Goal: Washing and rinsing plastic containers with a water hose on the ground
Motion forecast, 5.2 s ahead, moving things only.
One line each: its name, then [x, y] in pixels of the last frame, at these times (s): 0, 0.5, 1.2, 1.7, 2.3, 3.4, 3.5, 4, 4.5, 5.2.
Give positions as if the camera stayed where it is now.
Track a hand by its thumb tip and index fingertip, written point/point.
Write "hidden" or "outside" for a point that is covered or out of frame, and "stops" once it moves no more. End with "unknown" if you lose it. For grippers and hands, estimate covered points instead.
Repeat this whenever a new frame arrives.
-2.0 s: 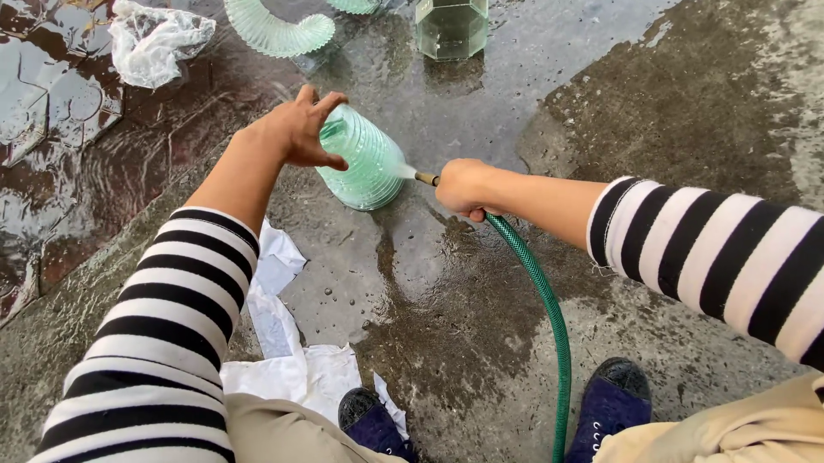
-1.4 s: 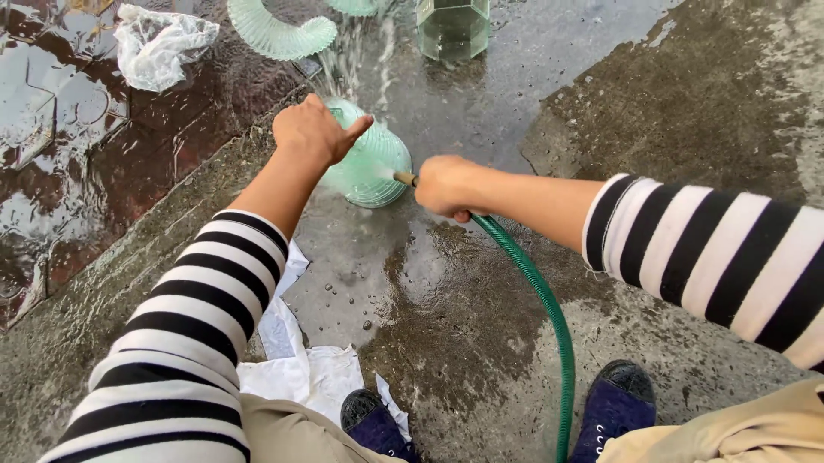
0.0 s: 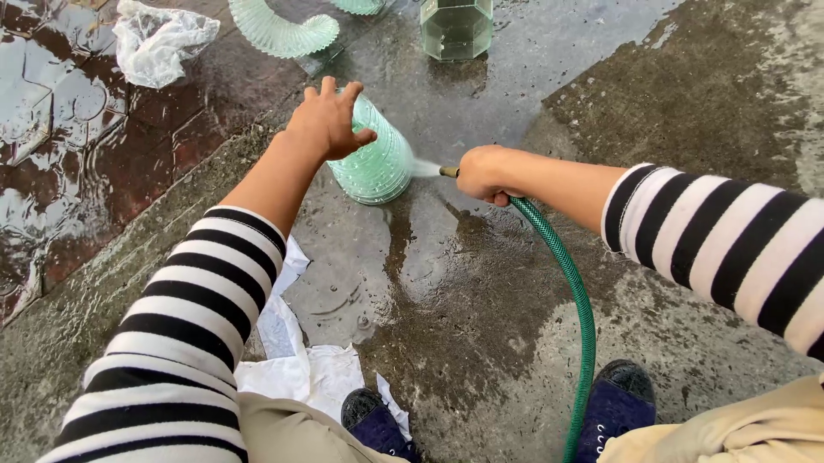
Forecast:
green hose with brass nozzle: [561, 253] [542, 257] [552, 267] [530, 263] [537, 275] [524, 291] [517, 290] [501, 249] [532, 256] [569, 265]
left hand: [375, 134]/[357, 89] [375, 133]/[354, 85] [374, 135]/[355, 86] [371, 138]/[342, 75] [363, 146]/[352, 76] [351, 149]/[327, 80] [359, 149]/[330, 73] [372, 155]/[334, 89] [377, 125]/[350, 75] [359, 140]/[324, 94]
right hand: [484, 183]/[487, 200] [460, 178]/[454, 195] [466, 195]/[467, 211] [432, 173]/[439, 187] [450, 192]/[446, 207] [446, 209]/[443, 225] [434, 199]/[428, 207] [407, 136]/[411, 140] [299, 198]/[329, 212] [483, 207]/[487, 215]

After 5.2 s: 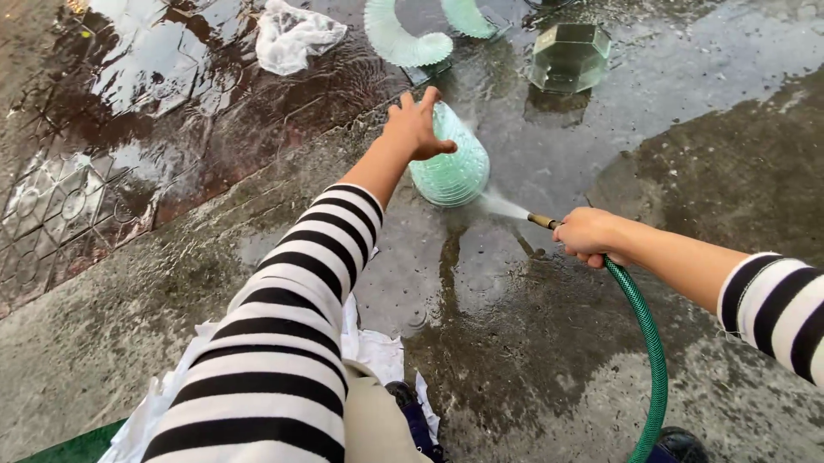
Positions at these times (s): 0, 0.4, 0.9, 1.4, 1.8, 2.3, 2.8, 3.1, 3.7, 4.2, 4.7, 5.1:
green ribbed glass vase: [448, 157] [454, 156] [449, 156] [430, 166] [414, 176] [402, 207] [396, 226] [400, 234] [397, 239] [388, 234] stops
green hose with brass nozzle: [640, 309] [644, 327] [647, 318] [651, 319] [649, 317] [641, 330] [631, 329] [624, 328] [581, 326] [566, 303] [541, 317] [549, 344]
left hand: [455, 148]/[434, 101] [473, 135]/[439, 97] [453, 147]/[417, 111] [427, 188]/[392, 146] [405, 219]/[363, 181] [393, 257]/[350, 229] [397, 274]/[354, 258] [405, 279]/[362, 268] [409, 285]/[364, 276] [404, 283]/[353, 257] [397, 286]/[347, 232] [387, 250]/[353, 209]
right hand: [561, 233]/[561, 241] [570, 232]/[574, 255] [576, 231]/[578, 253] [580, 230]/[579, 243] [572, 228]/[573, 245] [559, 234]/[557, 243] [547, 243]/[545, 253] [537, 246]/[538, 253] [493, 254]/[494, 262] [473, 220]/[480, 234] [436, 233]/[449, 245] [439, 271]/[453, 283]

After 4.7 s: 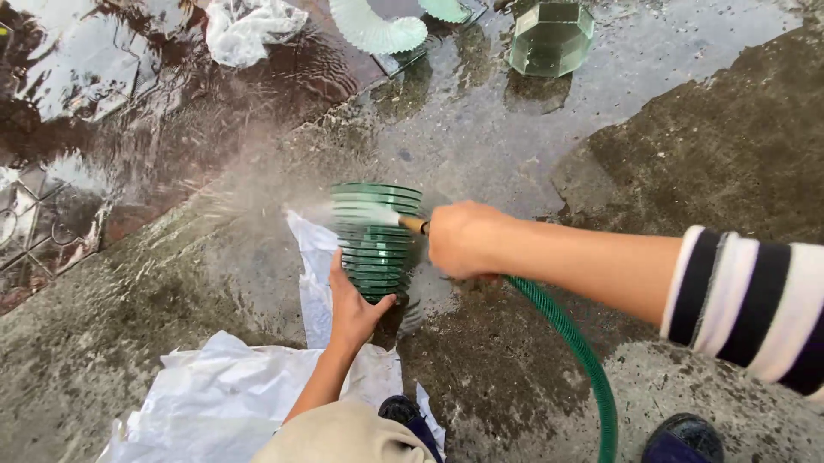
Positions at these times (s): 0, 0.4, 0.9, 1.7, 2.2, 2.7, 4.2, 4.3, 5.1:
green ribbed glass vase: [375, 240] [378, 241] [373, 245] [397, 246] [384, 247] [397, 246] [342, 235] [340, 235] [307, 239]
green hose with brass nozzle: [564, 325] [574, 353] [568, 335] [581, 305] [573, 316] [599, 354] [534, 334] [542, 340] [524, 324]
left hand: [394, 299]/[335, 243] [379, 259]/[338, 217] [359, 229]/[334, 222] [404, 241]/[366, 220] [382, 243]/[357, 219] [398, 255]/[367, 220] [364, 242]/[299, 210] [365, 241]/[295, 211] [332, 234]/[261, 230]
right hand: [441, 241]/[454, 252] [447, 283]/[462, 294] [458, 263]/[476, 281] [461, 224]/[473, 224] [429, 223]/[436, 228] [460, 276]/[472, 283] [410, 253]/[423, 255] [418, 275]/[433, 275] [405, 268]/[415, 263]

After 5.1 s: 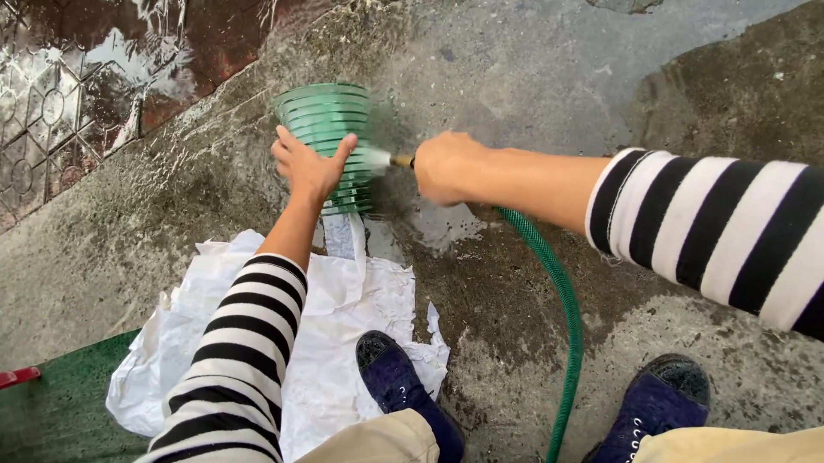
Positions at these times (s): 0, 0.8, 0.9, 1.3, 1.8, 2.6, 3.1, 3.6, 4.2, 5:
green ribbed glass vase: [328, 144] [307, 152] [306, 154] [288, 161] [264, 172] [288, 156] [344, 142] [375, 142] [408, 145] [406, 145]
green hose with brass nozzle: [551, 264] [520, 255] [508, 248] [499, 245] [474, 247] [485, 224] [511, 210] [547, 205] [585, 154] [586, 159]
left hand: [354, 140]/[280, 129] [314, 142]/[261, 147] [310, 144]/[261, 147] [263, 158]/[238, 150] [273, 166]/[219, 182] [275, 150]/[237, 147] [333, 141]/[300, 135] [384, 152]/[335, 137] [414, 191]/[371, 140] [397, 187]/[375, 135]
right hand: [426, 186]/[439, 182] [401, 177]/[417, 177] [401, 162]/[411, 170] [393, 177]/[404, 185] [370, 158]/[376, 170] [375, 163]/[399, 174] [397, 141]/[414, 147] [456, 117]/[388, 111] [472, 63]/[492, 80] [435, 75]/[449, 51]

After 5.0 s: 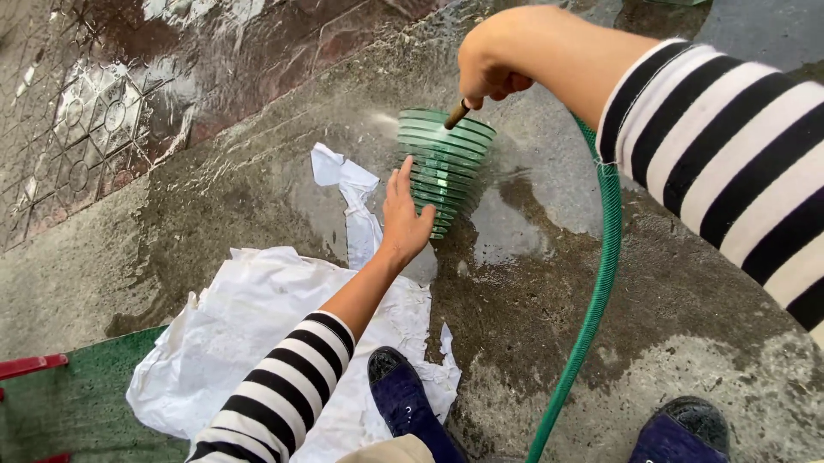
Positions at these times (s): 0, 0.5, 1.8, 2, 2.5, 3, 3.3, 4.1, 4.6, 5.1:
green ribbed glass vase: [439, 170] [431, 176] [435, 168] [435, 168] [433, 169] [412, 165] [392, 163] [348, 167] [337, 166] [312, 180]
green hose with brass nozzle: [610, 193] [584, 244] [465, 366] [462, 350] [465, 312] [454, 347] [451, 367] [445, 372] [440, 364] [439, 373]
left hand: [427, 208]/[411, 160] [401, 180]/[405, 158] [396, 167]/[402, 150] [398, 168]/[404, 150] [406, 171]/[400, 154] [406, 175]/[372, 154] [372, 173]/[354, 154] [339, 184]/[311, 144] [353, 176]/[302, 143] [296, 199]/[268, 159]
right hand: [471, 110]/[486, 90] [447, 168]/[467, 166] [441, 253]/[446, 258] [437, 230]/[440, 240] [430, 202]/[439, 213] [416, 240]/[430, 247] [433, 257]/[431, 268] [416, 265]/[416, 271] [399, 265]/[397, 280] [401, 278]/[397, 296]

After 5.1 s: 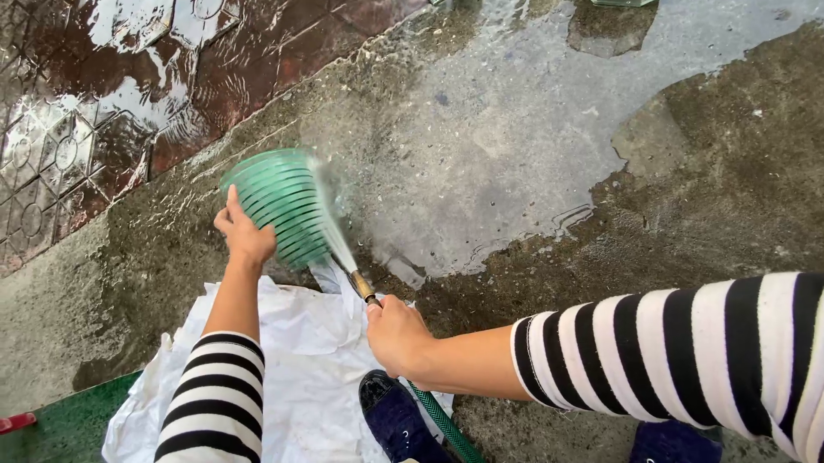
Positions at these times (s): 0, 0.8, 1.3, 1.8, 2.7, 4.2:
green ribbed glass vase: [279, 207] [262, 214] [315, 184] [370, 176] [403, 182] [403, 182]
green hose with brass nozzle: [426, 399] [432, 379] [476, 357] [470, 342] [492, 325] [448, 306]
left hand: [264, 229]/[231, 191] [276, 222]/[232, 221] [309, 193]/[274, 180] [370, 198]/[337, 177] [394, 179]/[412, 193] [373, 167]/[388, 171]
right hand: [379, 305]/[377, 322] [360, 291]/[359, 308] [408, 254]/[403, 271] [418, 231]/[405, 249] [432, 213]/[425, 229] [390, 190]/[387, 215]

